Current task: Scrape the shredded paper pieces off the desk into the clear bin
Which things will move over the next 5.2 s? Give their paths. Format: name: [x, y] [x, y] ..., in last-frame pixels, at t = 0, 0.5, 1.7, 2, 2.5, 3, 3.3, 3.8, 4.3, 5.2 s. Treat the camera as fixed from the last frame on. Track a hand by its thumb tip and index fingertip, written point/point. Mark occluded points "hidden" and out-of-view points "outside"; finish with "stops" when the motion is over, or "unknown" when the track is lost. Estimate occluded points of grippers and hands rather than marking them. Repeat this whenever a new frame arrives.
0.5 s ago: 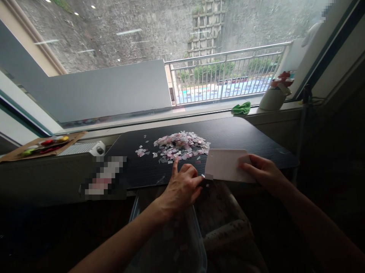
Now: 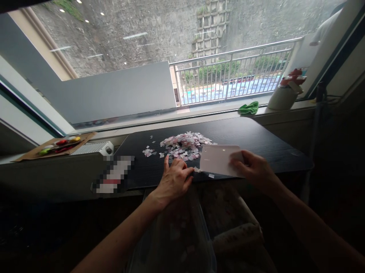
white plastic scraper card: [221, 160] [216, 161] [225, 164] [222, 158] [220, 158] [234, 157] [228, 157] [228, 163] [213, 162] [216, 161]
left hand: [190, 176]/[194, 172] [190, 177]/[194, 175] [196, 181]/[200, 177] [195, 184]/[199, 181] [188, 181]/[192, 177] [177, 173]/[180, 170] [177, 174]/[180, 171] [178, 174]/[180, 171] [178, 174]/[180, 170] [159, 166]/[161, 164]
right hand: [231, 162]/[231, 161] [227, 162]/[227, 162] [235, 163]/[233, 161] [233, 158]/[231, 157] [230, 159]/[229, 157] [244, 156]/[242, 156] [237, 156]/[235, 156] [238, 161]/[236, 161] [223, 162]/[224, 164] [225, 163]/[226, 163]

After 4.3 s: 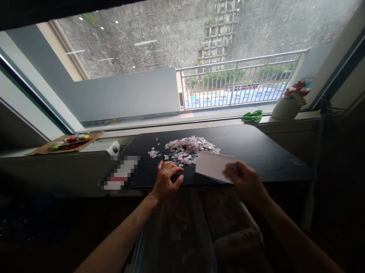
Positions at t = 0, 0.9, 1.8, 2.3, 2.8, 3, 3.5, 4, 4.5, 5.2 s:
white plastic scraper card: [216, 167] [220, 166] [210, 178] [211, 167] [204, 161] [205, 161] [207, 162] [202, 162] [206, 161] [207, 170]
left hand: [181, 176]/[184, 173] [164, 167]/[166, 166] [165, 168]/[166, 167] [165, 168]/[166, 166] [164, 168]/[166, 167] [164, 168]/[166, 167] [164, 168]/[167, 167] [165, 168]/[167, 166] [165, 169]/[167, 166] [169, 172]/[172, 171]
right hand: [226, 168]/[227, 169] [229, 168]/[230, 168] [219, 179]/[219, 180] [220, 169]/[220, 170] [213, 163]/[213, 162] [213, 164]/[212, 161] [214, 164]/[214, 163] [212, 164]/[211, 164] [215, 162]/[217, 165] [216, 172]/[218, 175]

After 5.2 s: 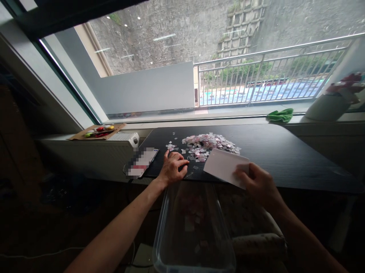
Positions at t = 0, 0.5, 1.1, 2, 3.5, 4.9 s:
white plastic scraper card: [226, 167] [215, 165] [218, 162] [222, 168] [244, 158] [255, 159]
left hand: [185, 166]/[188, 164] [188, 174]/[191, 171] [188, 178]/[191, 175] [188, 182]/[191, 179] [195, 180]/[197, 180] [197, 167]/[195, 170]
right hand: [237, 170]/[238, 173] [224, 166]/[224, 166] [228, 166]/[227, 166] [230, 170]/[230, 170] [255, 161]/[253, 160] [266, 162]/[263, 161]

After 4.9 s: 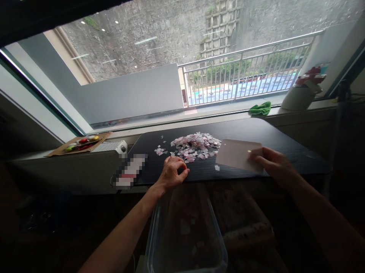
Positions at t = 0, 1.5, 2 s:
white plastic scraper card: [240, 155] [245, 148] [247, 153]
right hand: [249, 156]/[246, 156] [255, 148]/[255, 148] [259, 154]/[257, 153]

